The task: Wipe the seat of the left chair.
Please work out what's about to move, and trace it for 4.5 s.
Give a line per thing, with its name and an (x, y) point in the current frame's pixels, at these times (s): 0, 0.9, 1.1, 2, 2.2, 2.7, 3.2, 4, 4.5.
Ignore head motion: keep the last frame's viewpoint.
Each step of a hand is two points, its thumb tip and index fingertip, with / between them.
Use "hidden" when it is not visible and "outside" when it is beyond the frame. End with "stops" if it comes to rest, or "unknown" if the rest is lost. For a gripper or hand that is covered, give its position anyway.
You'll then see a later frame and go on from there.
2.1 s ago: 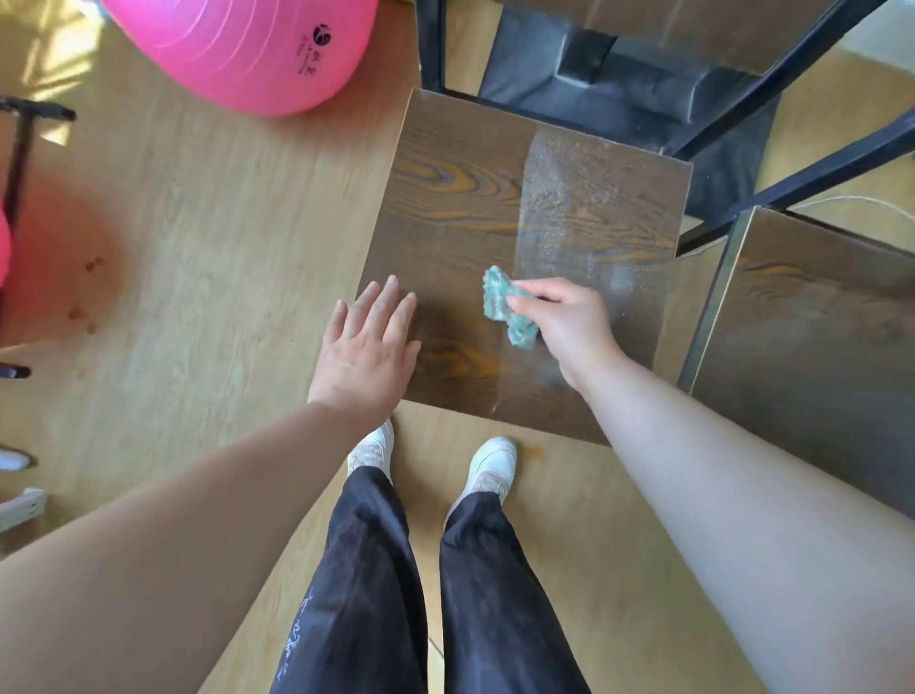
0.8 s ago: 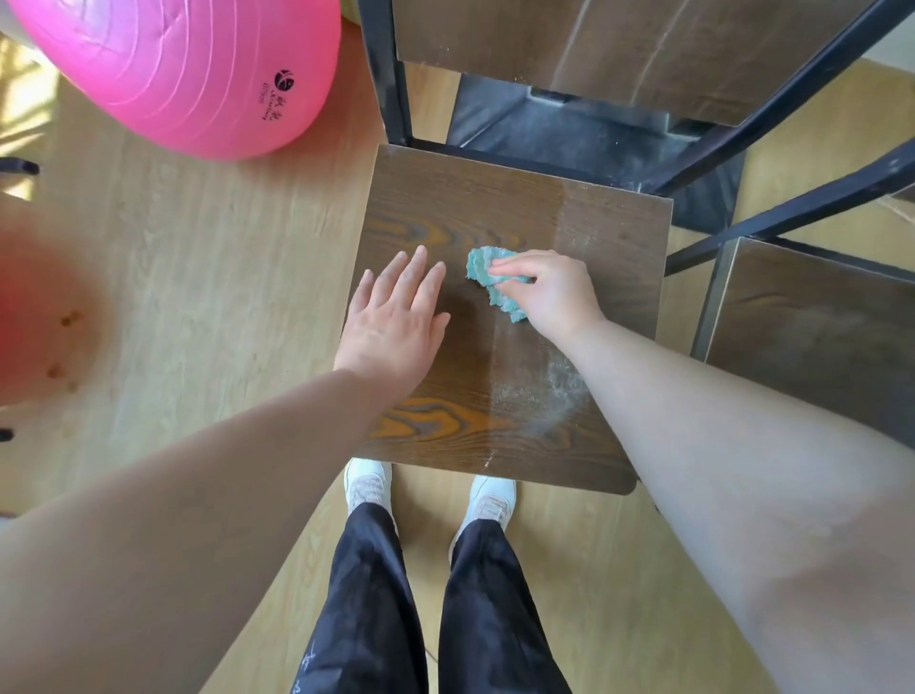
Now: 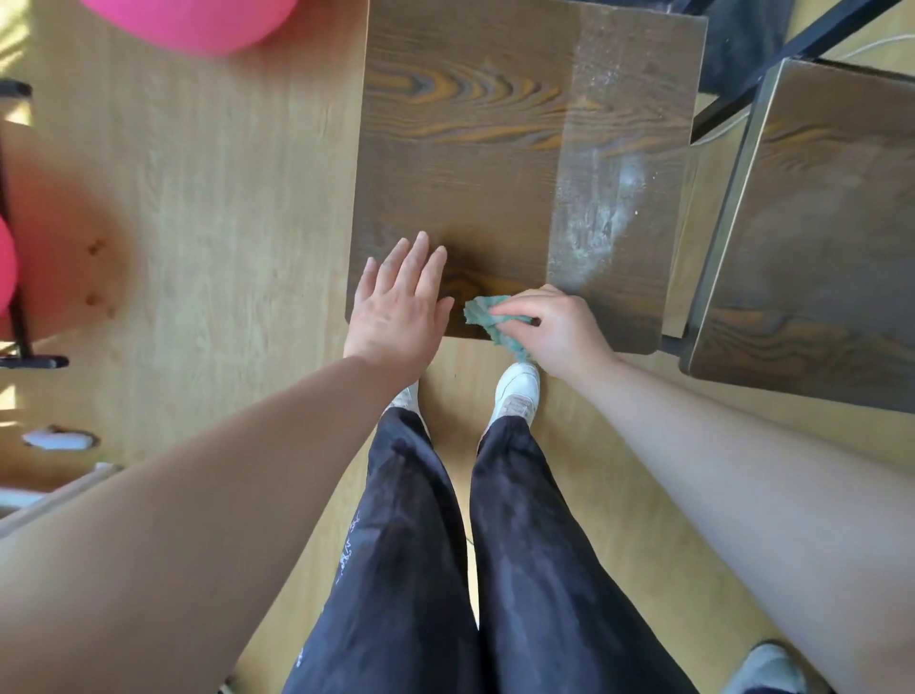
small teal cleaning cloth: (495, 323) (583, 34) (571, 86) (525, 332) (565, 253) (652, 22) (639, 49) (579, 281) (566, 332)
left hand: (443, 292)/(433, 245) (500, 92)/(491, 40) (493, 120)/(481, 69) (478, 270)/(470, 224) (488, 244)/(481, 196) (555, 72)/(553, 13) (556, 67)/(551, 12) (552, 233)/(550, 183) (536, 271)/(533, 222)
right hand: (507, 323)/(495, 309) (574, 22)/(581, 18) (565, 75)/(568, 72) (516, 332)/(517, 322) (560, 247)/(563, 237) outside (649, 22)/(649, 17) (579, 278)/(572, 266) (567, 326)/(560, 316)

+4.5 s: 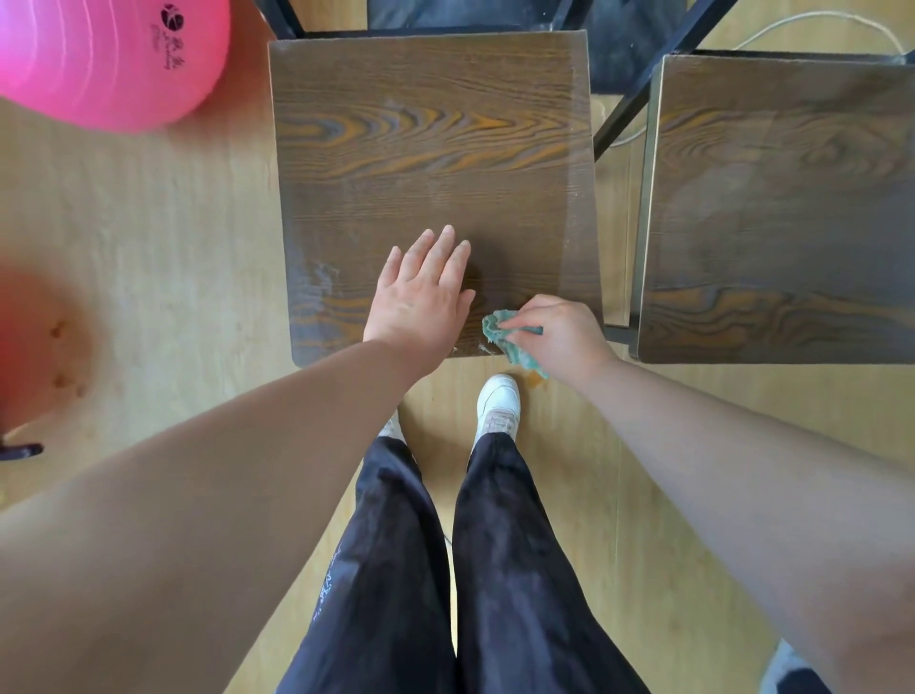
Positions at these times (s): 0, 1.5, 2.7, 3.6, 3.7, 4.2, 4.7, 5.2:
small teal cleaning cloth: (510, 339) (571, 90) (583, 342) (515, 299) (515, 299) (571, 313) (514, 329) (411, 342)
left hand: (464, 285)/(455, 240) (505, 162)/(490, 117) (490, 298)/(479, 253) (411, 300)/(405, 255) (408, 300)/(402, 256) (440, 301)/(439, 254) (390, 313)/(389, 269) (306, 321)/(297, 279)
right hand: (510, 333)/(502, 325) (572, 68)/(565, 62) (591, 333)/(582, 323) (522, 287)/(520, 269) (511, 287)/(521, 267) (577, 313)/(580, 285) (524, 332)/(521, 309) (419, 344)/(414, 324)

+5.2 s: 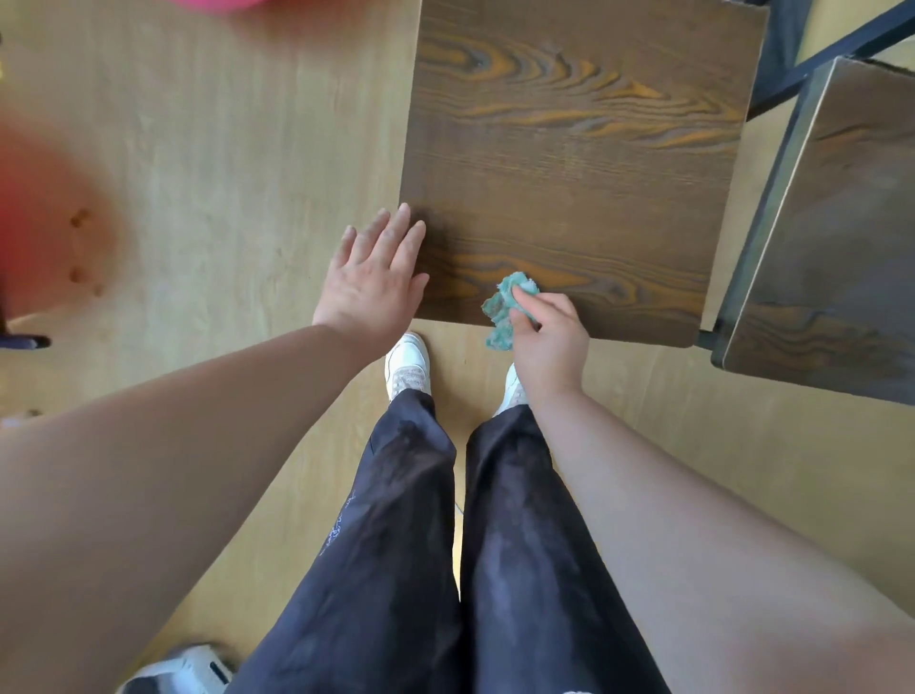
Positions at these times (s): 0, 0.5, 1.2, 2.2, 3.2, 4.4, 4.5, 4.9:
small teal cleaning cloth: (509, 309) (402, 296) (682, 257) (509, 226) (618, 143) (441, 167) (418, 185) (399, 241)
left hand: (416, 269)/(410, 221) (331, 273)/(305, 226) (497, 229)/(484, 171) (380, 244)/(353, 202) (442, 169)/(423, 118) (339, 183)/(313, 138) (332, 202)/(303, 160) (324, 263)/(296, 219)
right hand: (518, 313)/(515, 291) (411, 300)/(405, 279) (698, 254)/(704, 231) (520, 220)/(511, 200) (641, 138)/(645, 113) (451, 165)/(432, 147) (428, 181)/(408, 167) (411, 238)/(390, 227)

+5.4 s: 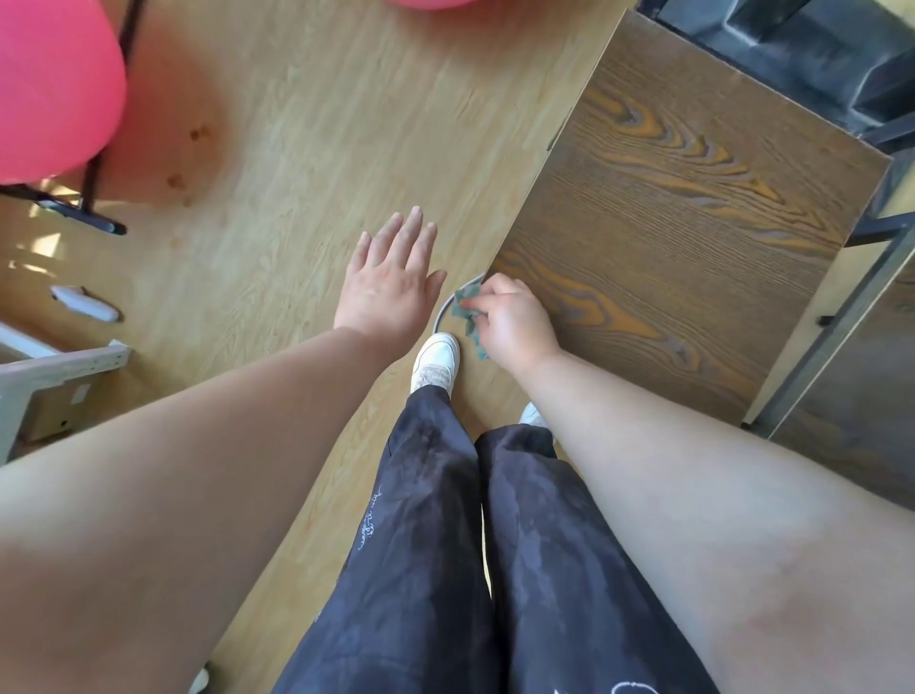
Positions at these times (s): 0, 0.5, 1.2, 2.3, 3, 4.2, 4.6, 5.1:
small teal cleaning cloth: (470, 313) (548, 339) (710, 287) (753, 285) (752, 285) (742, 293) (740, 270) (715, 253)
left hand: (435, 270)/(421, 223) (490, 296)/(480, 247) (662, 288)/(662, 239) (746, 281)/(721, 289) (711, 253)/(705, 267) (681, 271)/(680, 274) (705, 204)/(699, 191) (666, 193)/(685, 133)
right hand: (480, 317)/(466, 308) (559, 334)/(549, 314) (707, 310)/(732, 273) (776, 294)/(764, 284) (800, 295)/(788, 284) (789, 338)/(782, 330) (824, 269)/(810, 265) (785, 244)/(786, 224)

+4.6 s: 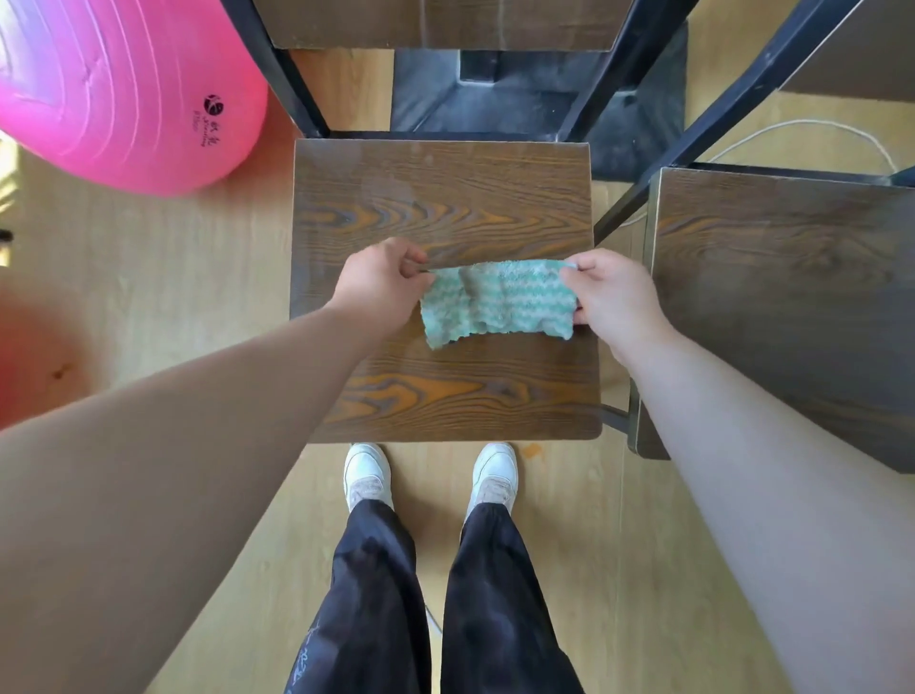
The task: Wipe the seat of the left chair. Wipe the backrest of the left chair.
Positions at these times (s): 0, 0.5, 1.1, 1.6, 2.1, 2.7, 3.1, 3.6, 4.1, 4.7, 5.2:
small teal cleaning cloth: (497, 301) (479, 292) (439, 292) (460, 263) (539, 175) (357, 354) (367, 455) (578, 399) (431, 407) (281, 366) outside
left hand: (427, 264)/(422, 253) (392, 270)/(380, 216) (342, 300)/(323, 246) (322, 298)/(303, 245) (368, 250)/(351, 198) (300, 336)/(278, 294) (295, 394)/(275, 350) (315, 378)/(294, 333) (279, 361)/(270, 315) (151, 311)/(146, 256) (134, 42)/outside
right hand: (564, 267)/(557, 266) (525, 259)/(522, 241) (437, 279)/(453, 262) (473, 258)/(475, 236) (547, 162)/(566, 154) (366, 363)/(352, 346) (375, 463)/(359, 444) (589, 400)/(592, 378) (438, 419)/(440, 391) (289, 363)/(290, 336) outside

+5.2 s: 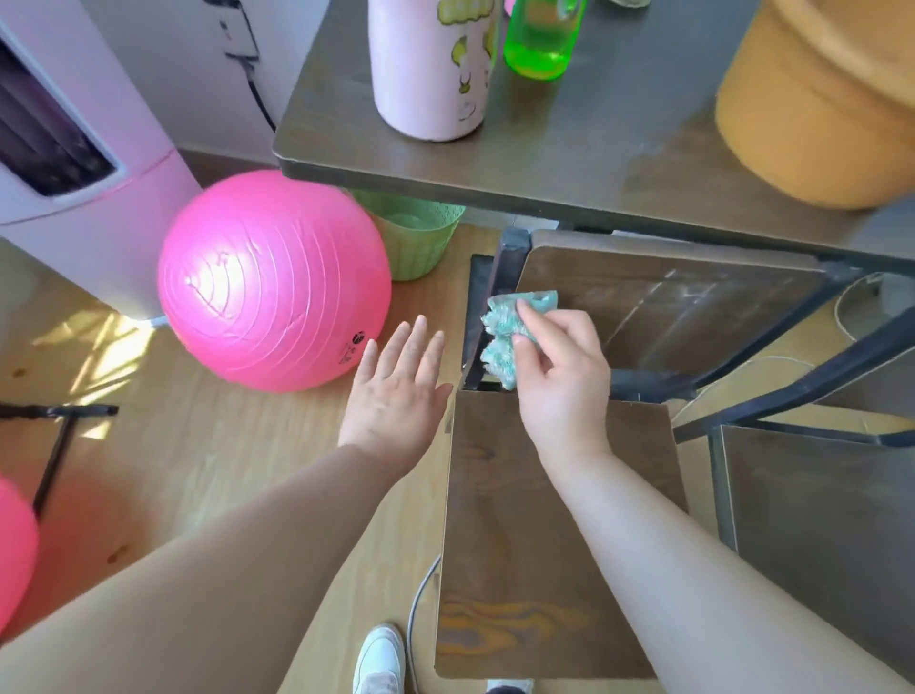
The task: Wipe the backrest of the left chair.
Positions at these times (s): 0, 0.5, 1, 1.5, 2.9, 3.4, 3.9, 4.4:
small teal cleaning cloth: (512, 335) (499, 274) (472, 373) (487, 397) (522, 337) (512, 374) (638, 262) (584, 330)
left hand: (446, 378)/(434, 324) (437, 374)/(426, 324) (419, 417)/(407, 375) (427, 438)/(415, 395) (462, 399)/(446, 354) (462, 424)/(447, 376) (513, 390)/(503, 338) (510, 420)/(499, 370)
right hand: (526, 336)/(527, 304) (513, 277)/(507, 269) (472, 370)/(485, 384) (494, 406)/(489, 394) (536, 340)/(524, 326) (520, 377)/(513, 370) (650, 278)/(644, 246) (595, 347)/(586, 323)

